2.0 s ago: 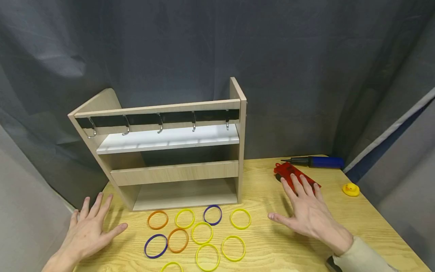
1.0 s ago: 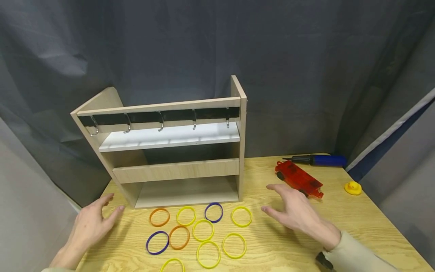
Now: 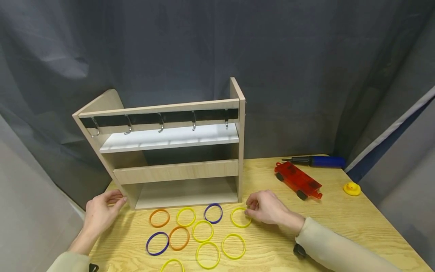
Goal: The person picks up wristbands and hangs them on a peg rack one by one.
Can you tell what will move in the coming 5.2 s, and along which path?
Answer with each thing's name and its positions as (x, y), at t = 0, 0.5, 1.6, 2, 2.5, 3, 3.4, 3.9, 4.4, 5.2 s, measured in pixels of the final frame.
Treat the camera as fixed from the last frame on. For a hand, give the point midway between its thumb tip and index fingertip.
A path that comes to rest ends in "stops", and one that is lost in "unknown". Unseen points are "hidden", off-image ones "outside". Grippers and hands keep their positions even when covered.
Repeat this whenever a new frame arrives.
yellow wristband: (241, 218) (241, 217) (242, 218) (238, 217) (229, 211) (214, 203) (196, 193) (166, 187) (141, 174) (108, 149)
right hand: (251, 207) (251, 208) (252, 207) (249, 205) (241, 201) (227, 196) (211, 188) (184, 181) (161, 172) (128, 152)

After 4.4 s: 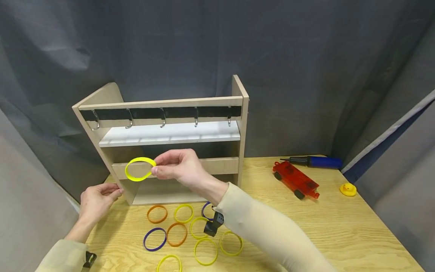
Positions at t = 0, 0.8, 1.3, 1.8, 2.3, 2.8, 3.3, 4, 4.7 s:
yellow wristband: (140, 169) (107, 144) (100, 136) (102, 139) stops
right hand: (161, 168) (129, 147) (121, 141) (121, 145) (128, 150) (150, 161) (187, 177) (226, 206) (238, 228)

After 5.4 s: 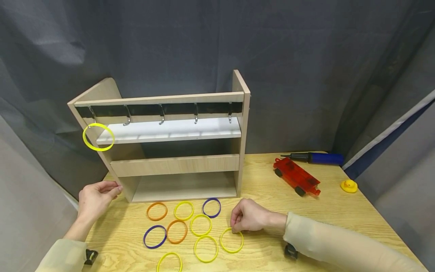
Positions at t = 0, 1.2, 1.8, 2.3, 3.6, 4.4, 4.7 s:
yellow wristband: (232, 240) (230, 235) (213, 221) (196, 206) (136, 163) (95, 139) (93, 133)
right hand: (239, 227) (240, 223) (226, 209) (211, 196) (159, 161) (120, 143) (114, 138)

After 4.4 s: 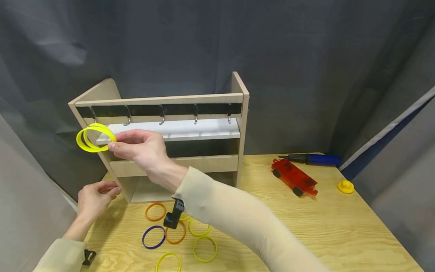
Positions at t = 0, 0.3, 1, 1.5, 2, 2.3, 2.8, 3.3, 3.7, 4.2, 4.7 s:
right hand: (121, 142) (115, 138) (118, 145) (119, 147) (140, 163) (157, 174) (194, 188) (217, 213) (219, 232) (217, 238) (219, 235)

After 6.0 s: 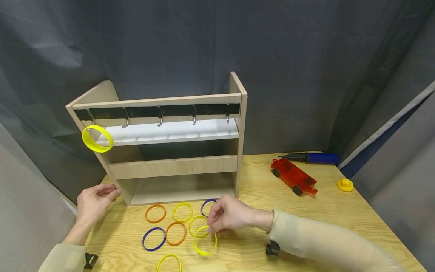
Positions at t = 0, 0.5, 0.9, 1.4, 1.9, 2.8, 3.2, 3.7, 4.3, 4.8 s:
yellow wristband: (205, 241) (193, 218) (183, 197) (165, 175) (144, 148) (132, 135) (131, 137) (128, 137) stops
right hand: (217, 227) (206, 206) (200, 188) (184, 170) (166, 149) (151, 142) (149, 145) (152, 150) (181, 167) (210, 184)

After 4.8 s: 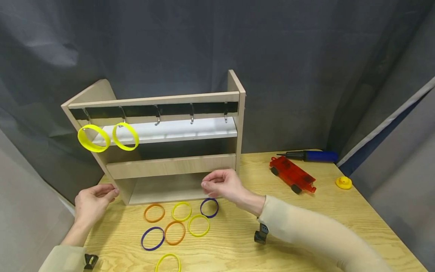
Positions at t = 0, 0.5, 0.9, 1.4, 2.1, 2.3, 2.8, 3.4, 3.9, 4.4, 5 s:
blue wristband: (209, 208) (209, 208) (209, 208) (208, 209) (209, 209) (209, 209) (211, 209) (210, 205) (199, 201) (180, 194) (150, 164)
right hand: (209, 183) (223, 200) (224, 204) (222, 205) (223, 204) (224, 204) (224, 202) (224, 198) (215, 196) (199, 188) (174, 163)

